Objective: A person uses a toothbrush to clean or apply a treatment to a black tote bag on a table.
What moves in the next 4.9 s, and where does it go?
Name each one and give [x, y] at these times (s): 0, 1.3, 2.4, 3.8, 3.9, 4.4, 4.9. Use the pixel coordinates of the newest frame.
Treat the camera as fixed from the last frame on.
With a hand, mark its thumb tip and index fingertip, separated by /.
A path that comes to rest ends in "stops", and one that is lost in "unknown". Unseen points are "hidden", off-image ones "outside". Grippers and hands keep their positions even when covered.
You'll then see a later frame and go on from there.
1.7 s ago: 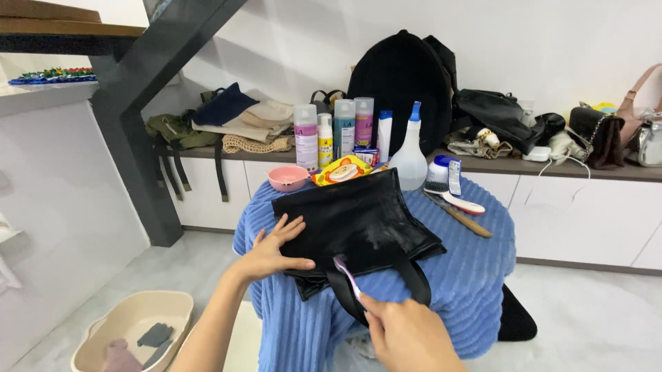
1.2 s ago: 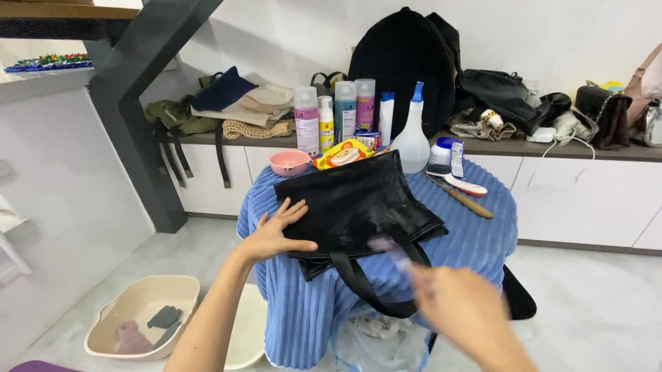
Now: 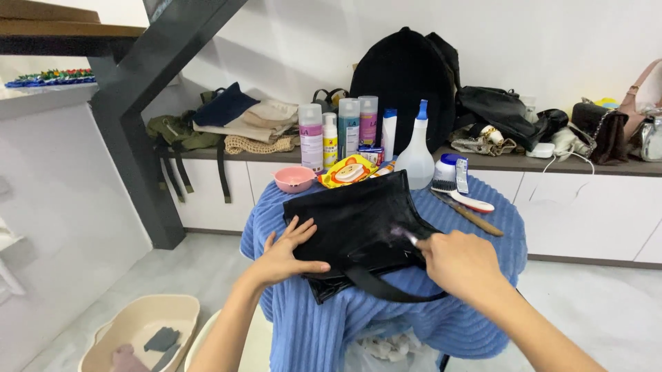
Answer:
pink toothbrush: [417, 243] [394, 222] [358, 251] [404, 254] [430, 252] [388, 288] [396, 270]
left hand: [330, 270]/[316, 228] [327, 274]/[306, 220] stops
right hand: [426, 254]/[426, 257] [404, 238]/[402, 238] [377, 252]/[370, 253] [418, 262]/[402, 259] [432, 269]/[414, 267] [409, 301]/[390, 296] [412, 278]/[398, 270]

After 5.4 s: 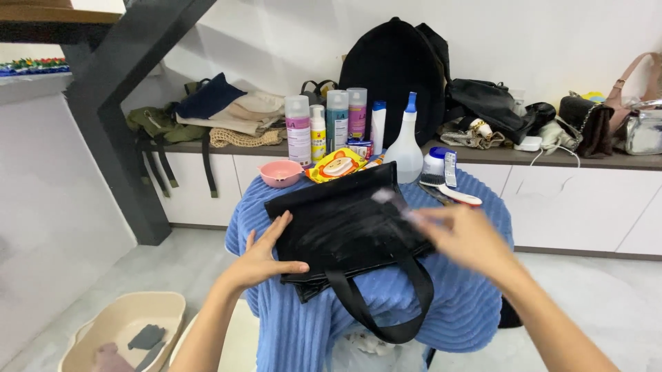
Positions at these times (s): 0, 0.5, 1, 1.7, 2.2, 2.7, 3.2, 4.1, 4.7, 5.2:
pink toothbrush: [409, 215] [420, 205] [389, 223] [396, 191] [325, 215] [329, 207] [336, 202] [356, 200] [378, 186] [336, 204]
left hand: [310, 270]/[286, 214] [307, 269]/[288, 208] [283, 183]/[274, 197] [279, 193]/[280, 200] [279, 190]/[270, 209] [278, 195]/[279, 204] [278, 196]/[279, 204] [278, 196]/[280, 207] [276, 195]/[281, 210] [277, 193]/[273, 214]
right hand: [418, 228]/[412, 220] [413, 221]/[420, 223] [395, 241]/[384, 231] [393, 201]/[391, 198] [338, 224]/[328, 213] [351, 221]/[344, 214] [360, 216]/[354, 210] [370, 215]/[359, 209] [382, 205]/[373, 194] [356, 222]/[342, 207]

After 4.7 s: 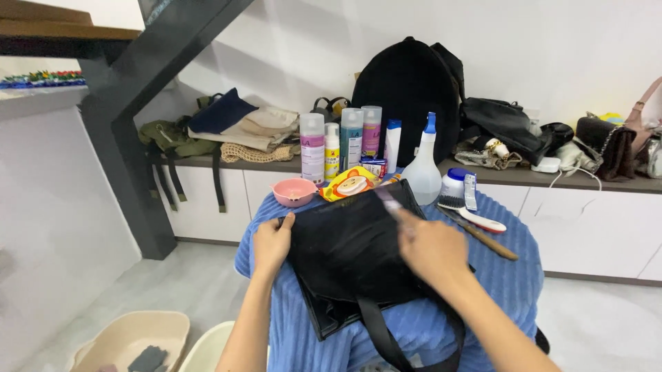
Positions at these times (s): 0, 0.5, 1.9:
pink toothbrush: [397, 212] [353, 230] [347, 249]
left hand: [289, 216]/[293, 232] [289, 214]/[285, 236] [285, 211]/[279, 237]
right hand: [402, 232]/[392, 219] [375, 250]/[360, 232] [373, 253]/[347, 241]

